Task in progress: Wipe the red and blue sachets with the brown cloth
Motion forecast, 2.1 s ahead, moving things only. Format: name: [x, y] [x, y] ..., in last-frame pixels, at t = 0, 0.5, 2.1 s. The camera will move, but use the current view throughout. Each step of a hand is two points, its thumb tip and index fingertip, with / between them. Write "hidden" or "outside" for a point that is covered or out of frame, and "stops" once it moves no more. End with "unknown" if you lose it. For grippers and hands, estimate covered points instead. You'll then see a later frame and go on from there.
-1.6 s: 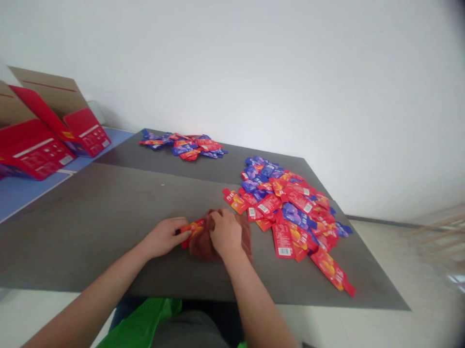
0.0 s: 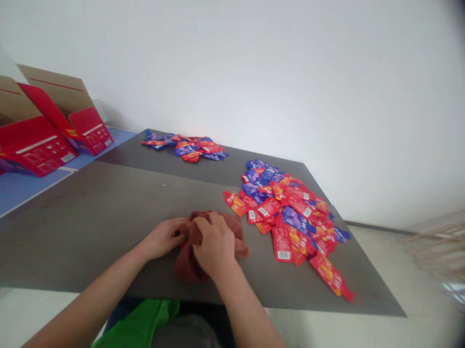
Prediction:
brown cloth: [206, 244] [202, 249] [234, 265]
left hand: [191, 234]/[189, 240] [190, 235]/[190, 239] [196, 216]/[189, 224]
right hand: [199, 231]/[199, 228] [194, 235]/[195, 233] [218, 268]/[215, 267]

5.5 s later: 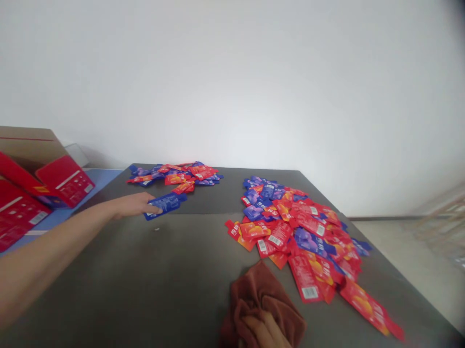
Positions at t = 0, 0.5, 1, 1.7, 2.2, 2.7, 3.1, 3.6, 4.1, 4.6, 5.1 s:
brown cloth: hidden [228, 312] [223, 320] [247, 295] [251, 292] [254, 305] [260, 299] [261, 305] [264, 315] [259, 319] [282, 342]
blue sachet: [164, 205] outside [208, 336] [221, 317] [223, 318] [225, 330] [229, 325] [229, 334] [230, 339] [231, 344] [241, 338]
left hand: [163, 212]/[160, 216] [214, 313]/[222, 299] [213, 310]/[218, 296] [215, 307]/[214, 303] [217, 305]/[212, 307] [215, 306]/[208, 311] [216, 302]/[207, 311] [216, 302]/[207, 310] [216, 301]/[205, 312] stops

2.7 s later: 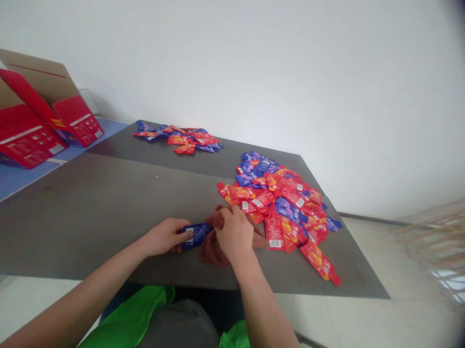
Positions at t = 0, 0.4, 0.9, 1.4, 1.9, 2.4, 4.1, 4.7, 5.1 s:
brown cloth: [225, 240] [232, 239] [231, 242] [232, 248] [226, 247] [241, 266] [240, 276] stops
blue sachet: [195, 235] [199, 233] [196, 237] [196, 238] [196, 239] [205, 240] [207, 241] [207, 234] [210, 219]
left hand: [195, 235]/[189, 239] [196, 233]/[188, 239] [196, 232]/[188, 238] [196, 232]/[186, 239] [196, 233]/[187, 239] [196, 234]/[187, 240] [182, 259]/[188, 244] [191, 246]/[189, 244] [191, 229]/[195, 232]
right hand: [215, 220]/[216, 217] [221, 221]/[223, 221] [219, 224]/[221, 223] [217, 230]/[219, 227] [215, 231]/[216, 227] [236, 246]/[238, 247] [235, 260]/[237, 261] stops

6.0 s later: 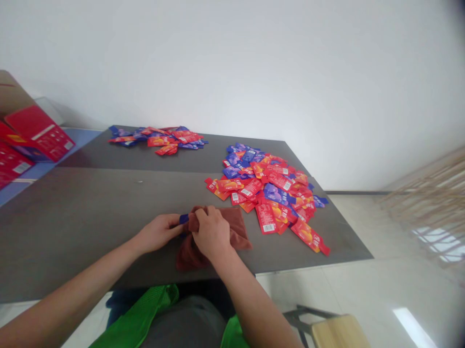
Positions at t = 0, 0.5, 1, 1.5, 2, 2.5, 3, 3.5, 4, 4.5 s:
brown cloth: [211, 237] [201, 233] [209, 232] [203, 234] [206, 232] [209, 231] [203, 236] [211, 235] [207, 234] [212, 233]
left hand: [189, 228]/[188, 234] [190, 226]/[189, 232] [189, 224]/[187, 230] [187, 223]/[183, 230] [186, 223]/[181, 229] stops
right hand: [195, 223]/[197, 220] [194, 219]/[194, 213] [198, 217]/[197, 215] [191, 222]/[190, 217] [196, 220]/[196, 218] [198, 219]/[198, 217] [195, 223]/[195, 220] [202, 223]/[201, 219] [196, 222]/[196, 219] [207, 220]/[205, 218]

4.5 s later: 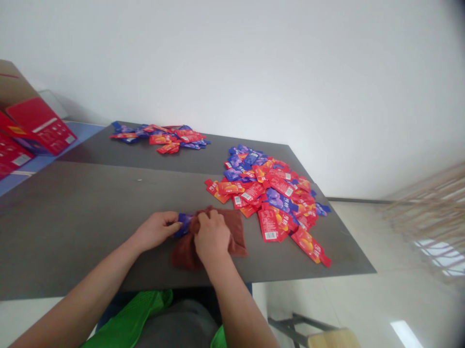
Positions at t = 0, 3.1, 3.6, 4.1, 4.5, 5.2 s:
brown cloth: [209, 237] hidden hidden [225, 250] [203, 248] [222, 249]
blue sachet: [184, 223] [244, 186] stops
red sachet: [169, 148] [167, 140] [166, 137] [160, 160] [166, 242] [178, 245]
left hand: [183, 224]/[175, 232] [165, 156]/[161, 154] [164, 150]/[161, 151] [159, 173]/[158, 178] [186, 241]/[181, 247] [183, 234]/[184, 243]

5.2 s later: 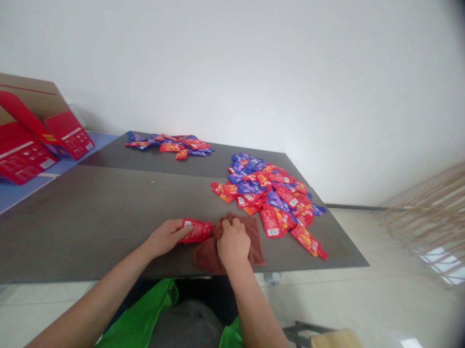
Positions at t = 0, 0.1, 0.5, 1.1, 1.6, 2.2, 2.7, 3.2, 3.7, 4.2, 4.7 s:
brown cloth: [229, 244] [234, 243] [234, 247] [229, 248] [219, 252] [211, 258] [212, 258] [210, 259] [209, 259] [238, 260] [239, 259]
red sachet: [195, 231] [195, 234] [199, 236] [198, 239] [194, 237] [193, 232] [192, 233] [192, 233] [193, 230] [202, 244] [200, 244]
left hand: [194, 228]/[194, 238] [194, 229]/[195, 238] [194, 234]/[190, 243] [194, 234]/[188, 244] [194, 235]/[186, 244] [195, 236]/[186, 244] [195, 236]/[186, 244] [194, 236]/[186, 244] [196, 236]/[187, 244] [193, 240]/[184, 247] [170, 247]/[167, 241]
right hand: [223, 227]/[222, 227] [226, 223]/[227, 222] [225, 228]/[225, 230] [216, 229]/[219, 227] [206, 236]/[208, 231] [201, 244]/[202, 241] [202, 244]/[203, 241] [199, 243]/[202, 239] [199, 243]/[203, 239] [224, 247]/[227, 244] [222, 247]/[226, 243]

